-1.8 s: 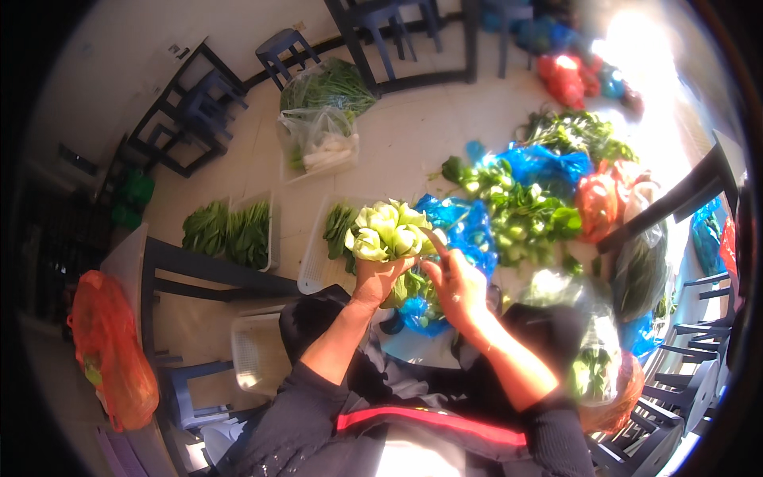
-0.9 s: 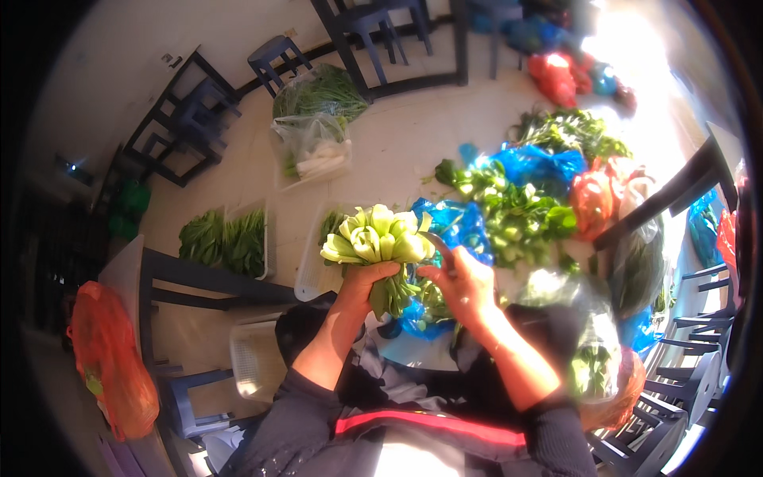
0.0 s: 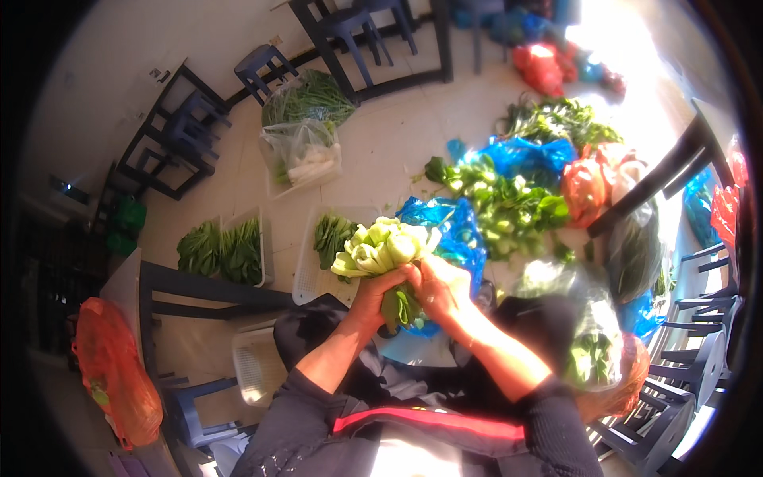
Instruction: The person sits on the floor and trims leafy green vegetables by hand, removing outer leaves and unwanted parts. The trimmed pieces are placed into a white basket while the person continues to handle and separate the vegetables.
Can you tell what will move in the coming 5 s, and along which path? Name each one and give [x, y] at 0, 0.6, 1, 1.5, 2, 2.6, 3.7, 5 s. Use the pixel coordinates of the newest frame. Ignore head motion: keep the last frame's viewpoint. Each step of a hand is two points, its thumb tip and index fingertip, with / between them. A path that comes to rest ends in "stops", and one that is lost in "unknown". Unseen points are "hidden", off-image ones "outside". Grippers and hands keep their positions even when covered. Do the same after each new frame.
bunch of bok choy: [384, 250] [352, 264] [354, 256] [350, 260] [374, 287] [370, 292] [380, 295] [385, 324]
small knife with orange handle: [422, 252] [417, 255] [406, 264] [419, 267] [434, 242] [430, 266] [430, 274] [428, 289]
left hand: [404, 270]/[406, 250] [381, 263]/[377, 248] [377, 264]/[374, 249] [368, 261]/[364, 238] [385, 281]/[383, 249] [382, 288]/[384, 258] [393, 301]/[407, 281] [384, 292]/[401, 275]
right hand: [400, 269]/[416, 266] [394, 270]/[415, 275] [389, 268]/[403, 271] [418, 274]/[434, 271] [414, 278]/[437, 265] [406, 292]/[430, 281] [413, 311]/[437, 285] [409, 325]/[436, 295]

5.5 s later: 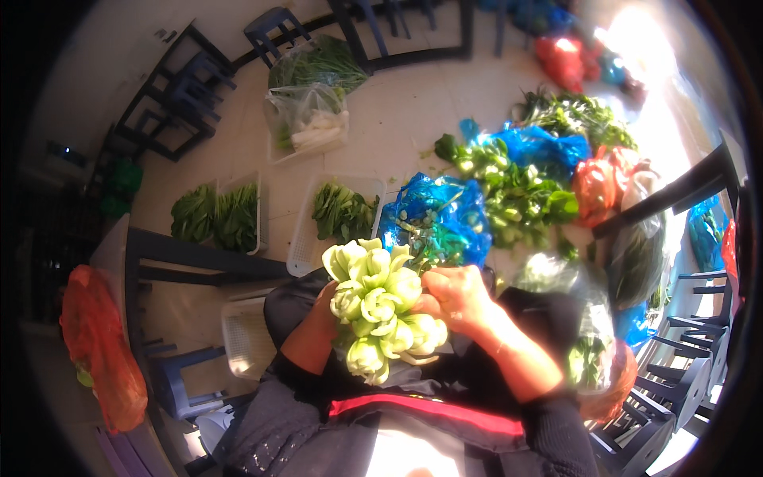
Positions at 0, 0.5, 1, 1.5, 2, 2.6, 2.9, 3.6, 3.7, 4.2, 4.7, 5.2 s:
bunch of bok choy: [379, 308] [380, 285] [385, 282] [371, 242] [378, 250] [380, 248] [392, 235] [411, 262] [412, 260] [423, 264] [345, 188] [344, 204]
small knife with orange handle: [423, 275] [434, 260] [428, 262] [452, 246] [433, 262] [440, 243] [443, 234] [434, 251] [436, 251] [492, 219] [541, 189] [517, 218]
left hand: [353, 272]/[374, 249] [382, 313]/[405, 264] [387, 283]/[409, 260] [378, 283]/[384, 230] [383, 295]/[390, 242] [399, 288]/[398, 232] [400, 259]/[388, 216] [411, 267]/[410, 242] [411, 269]/[412, 248] [421, 280]/[421, 263] [366, 193]/[348, 189] [365, 209]/[335, 196]
right hand: [407, 304]/[439, 293] [421, 281]/[448, 272] [419, 275]/[444, 274] [436, 268]/[466, 271] [421, 275]/[445, 277] [423, 275]/[434, 271] [439, 248]/[461, 261] [429, 273]/[447, 267] [430, 271]/[448, 266] [432, 265]/[449, 267] [538, 206]/[550, 216] [514, 229]/[520, 216]

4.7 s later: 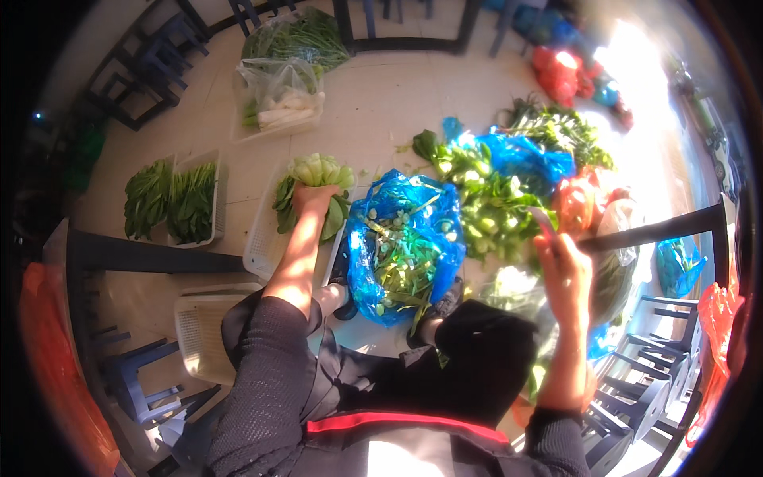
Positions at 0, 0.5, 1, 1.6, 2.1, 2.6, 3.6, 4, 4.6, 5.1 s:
bunch of bok choy: [317, 181] [310, 195] stops
small knife with orange handle: [545, 225] [495, 231] [511, 251] [490, 254] [489, 243] [499, 238] [486, 262] [480, 254] [478, 276] [471, 277]
bunch of bok choy: hidden hidden [483, 223] [462, 256] [455, 217] [455, 216] [423, 250] [454, 239] [450, 233] [456, 233]
left hand: [339, 188]/[319, 181] [334, 203]/[302, 185] [478, 235]/[483, 221] [460, 251]/[472, 245] [463, 224]/[460, 215] [463, 230]/[459, 215] [430, 259]/[429, 246] [459, 247]/[450, 227] [447, 227]/[443, 219] [459, 245]/[455, 222]
right hand: [539, 243]/[548, 253] [490, 242]/[498, 229] [497, 245]/[493, 243] [477, 257]/[486, 253] [482, 251]/[489, 243] [486, 241]/[487, 243] [481, 269]/[486, 255] [471, 260]/[488, 240] [468, 257]/[478, 239] [463, 255]/[465, 244]

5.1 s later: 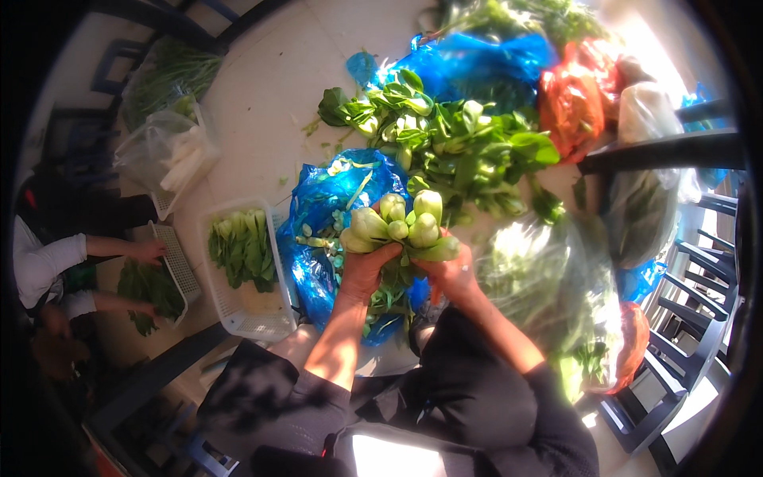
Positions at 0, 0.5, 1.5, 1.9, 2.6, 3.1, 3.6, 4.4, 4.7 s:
small knife with orange handle: [436, 284] hidden hidden [489, 234] [508, 213] [505, 291] [407, 336] [260, 379] [270, 421]
bunch of bok choy: [393, 229] [374, 240] [396, 238] [392, 249] [398, 251] [339, 289] [224, 431] [210, 370] [204, 393]
left hand: [402, 247]/[389, 210] [398, 266]/[390, 233] [390, 258]/[404, 236] [388, 267]/[400, 243] [390, 270]/[403, 241] [352, 312]/[345, 244] [279, 467]/[223, 398] [236, 386]/[246, 354] [243, 410]/[228, 354]
right hand: [412, 260]/[414, 237] [396, 266]/[395, 223] [450, 230]/[466, 200] [501, 198]/[499, 202] [519, 177]/[513, 182] [457, 307]/[467, 262] [206, 460]/[202, 433] [252, 390]/[241, 356] [253, 420]/[235, 407]

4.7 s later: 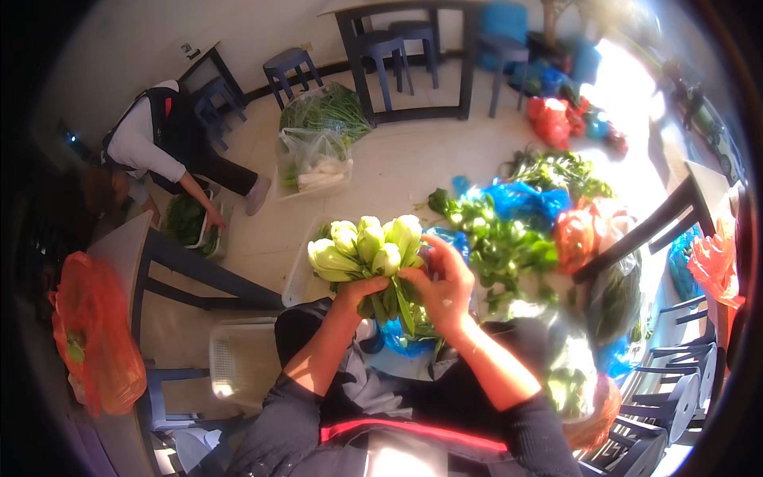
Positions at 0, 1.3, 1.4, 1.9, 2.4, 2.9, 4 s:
small knife with orange handle: [427, 262] [445, 286] [436, 291] [412, 266] [399, 278] [410, 264] [414, 265]
bunch of bok choy: [370, 253] [349, 248] [344, 247] [361, 259] [356, 257] [358, 268] [350, 286]
left hand: [380, 279]/[388, 250] [366, 275]/[371, 241] [360, 273]/[361, 236] [368, 286]/[382, 261] [366, 288]/[375, 257] [379, 298]/[371, 264] [353, 308]/[351, 278]
right hand: [406, 269]/[420, 244] [437, 247]/[453, 228] [438, 256]/[444, 249] [404, 282]/[416, 276] [394, 287]/[404, 298] [391, 287]/[411, 297] [403, 282]/[413, 296]

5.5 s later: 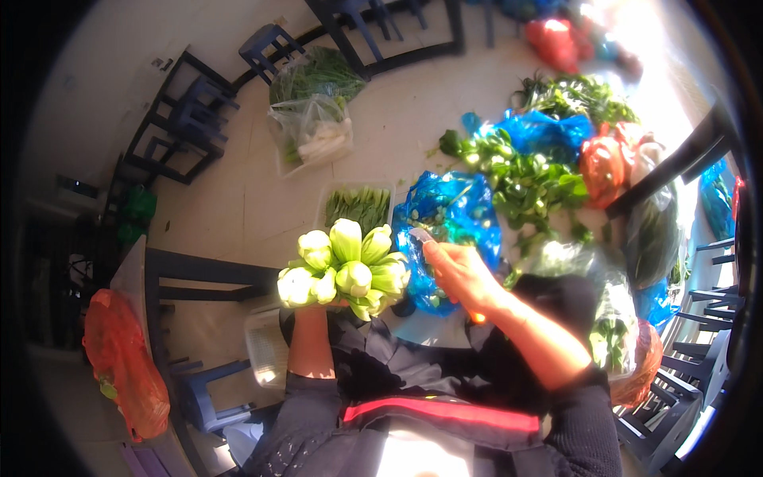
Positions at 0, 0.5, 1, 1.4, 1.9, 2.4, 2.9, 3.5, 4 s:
small knife with orange handle: [426, 240] [430, 256] [424, 249] [415, 260] [413, 263] [422, 241] [418, 246] [432, 244] [436, 229]
bunch of bok choy: [346, 271] [364, 276] [383, 298] [385, 308] [386, 299] [371, 261] [386, 253] [387, 246] [393, 242]
left hand: [322, 250]/[326, 270] [359, 245]/[359, 264] [356, 279]/[380, 283] [360, 277]/[387, 275] [371, 267]/[390, 265] [370, 261]/[370, 245] [394, 287]/[395, 253] [402, 278]/[400, 240] [405, 263]/[395, 224]
right hand: [424, 243]/[441, 276] [408, 269]/[407, 281] [416, 282]/[446, 281] [413, 293]/[441, 289] [413, 274]/[417, 289] [417, 252]/[437, 277] [409, 277]/[440, 266] [412, 255]/[435, 264] [432, 240]/[435, 268]

